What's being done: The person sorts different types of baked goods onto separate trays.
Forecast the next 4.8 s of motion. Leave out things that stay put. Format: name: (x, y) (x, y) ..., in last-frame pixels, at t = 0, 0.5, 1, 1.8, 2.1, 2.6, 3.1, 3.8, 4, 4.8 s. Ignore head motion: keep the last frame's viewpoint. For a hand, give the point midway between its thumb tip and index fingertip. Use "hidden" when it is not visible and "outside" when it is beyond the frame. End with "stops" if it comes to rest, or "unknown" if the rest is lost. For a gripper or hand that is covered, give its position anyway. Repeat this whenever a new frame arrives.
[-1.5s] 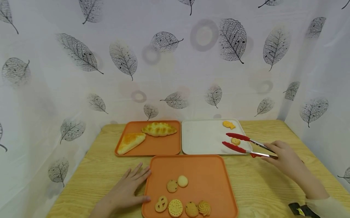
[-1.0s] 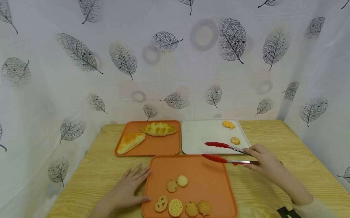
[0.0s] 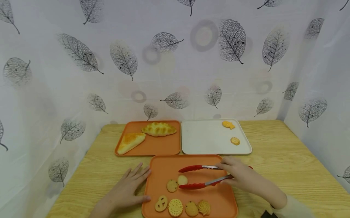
red-tipped metal tongs: (211, 175) (210, 176) (213, 172) (228, 150) (231, 143) (232, 133) (230, 129) (230, 128) (231, 128) (227, 143)
small pale round cookie: (183, 181) (183, 182) (186, 178) (201, 149) (207, 140) (210, 129) (211, 125) stops
right hand: (218, 177) (216, 178) (220, 174) (235, 152) (237, 145) (237, 136) (236, 132) (236, 131) (237, 132) (234, 147)

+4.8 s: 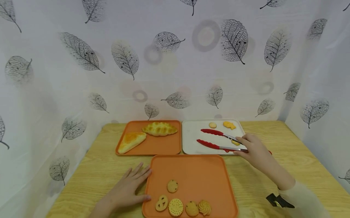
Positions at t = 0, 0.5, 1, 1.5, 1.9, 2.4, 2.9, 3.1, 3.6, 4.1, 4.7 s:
red-tipped metal tongs: (228, 143) (215, 159) (202, 177) (200, 181) (200, 181) (207, 171) (223, 159) (229, 155) (239, 149) stops
brown chocolate chip cookie: (173, 186) (173, 186) (173, 186) (173, 186) (173, 185) (179, 173) (195, 154) (202, 150) (213, 143) (217, 142) (217, 141)
right hand: (235, 147) (222, 163) (208, 178) (205, 183) (206, 182) (214, 175) (230, 163) (237, 159) (245, 154) (247, 151) (247, 151)

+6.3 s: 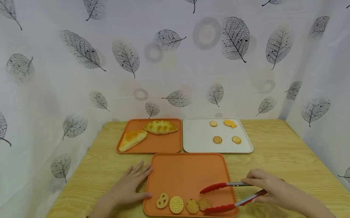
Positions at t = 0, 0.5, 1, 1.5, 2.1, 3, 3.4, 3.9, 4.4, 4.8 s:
red-tipped metal tongs: (237, 193) (238, 193) (238, 186) (236, 165) (226, 146) (221, 130) (221, 128) (221, 128) (222, 134) (225, 146)
swirl butter cookie: (205, 205) (205, 204) (205, 194) (204, 168) (198, 145) (200, 126) stops
right hand: (245, 193) (244, 194) (245, 187) (244, 167) (232, 148) (226, 132) (226, 131) (226, 131) (229, 137) (234, 149)

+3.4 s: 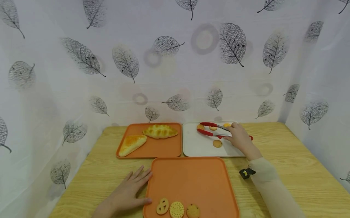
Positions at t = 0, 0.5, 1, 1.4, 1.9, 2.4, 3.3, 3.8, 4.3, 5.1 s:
red-tipped metal tongs: (221, 131) (221, 132) (222, 137) (225, 149) (225, 170) (224, 188) (223, 194) (224, 189) (228, 167) (228, 146)
golden chocolate chip cookie: (193, 211) (193, 211) (193, 211) (193, 211) (193, 211) (193, 211) (191, 210) (192, 201) (196, 171) (201, 146)
right hand: (226, 134) (226, 135) (229, 140) (233, 152) (233, 172) (232, 189) (229, 195) (231, 189) (235, 167) (235, 149)

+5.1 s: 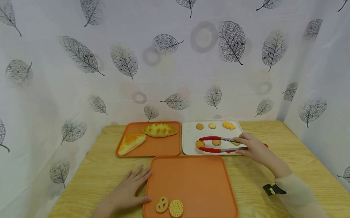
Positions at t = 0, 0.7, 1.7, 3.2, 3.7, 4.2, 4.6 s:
red-tipped metal tongs: (227, 145) (228, 143) (220, 161) (204, 190) (205, 187) (212, 176) (216, 164)
round dotted cracker: (176, 208) (176, 208) (176, 208) (175, 208) (177, 204) (183, 188) (186, 170)
right hand: (234, 147) (235, 145) (227, 162) (209, 188) (211, 186) (219, 176) (223, 165)

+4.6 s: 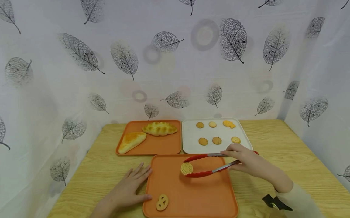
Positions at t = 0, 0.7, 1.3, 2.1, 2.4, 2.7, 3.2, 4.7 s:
red-tipped metal tongs: (216, 163) (215, 137) (211, 126) (210, 125) (210, 124) (211, 126) (211, 139) (191, 180)
round dotted cracker: (186, 169) (189, 137) (188, 126) stops
right hand: (223, 164) (223, 138) (216, 128) (214, 126) (214, 125) (217, 127) (216, 141) (196, 179)

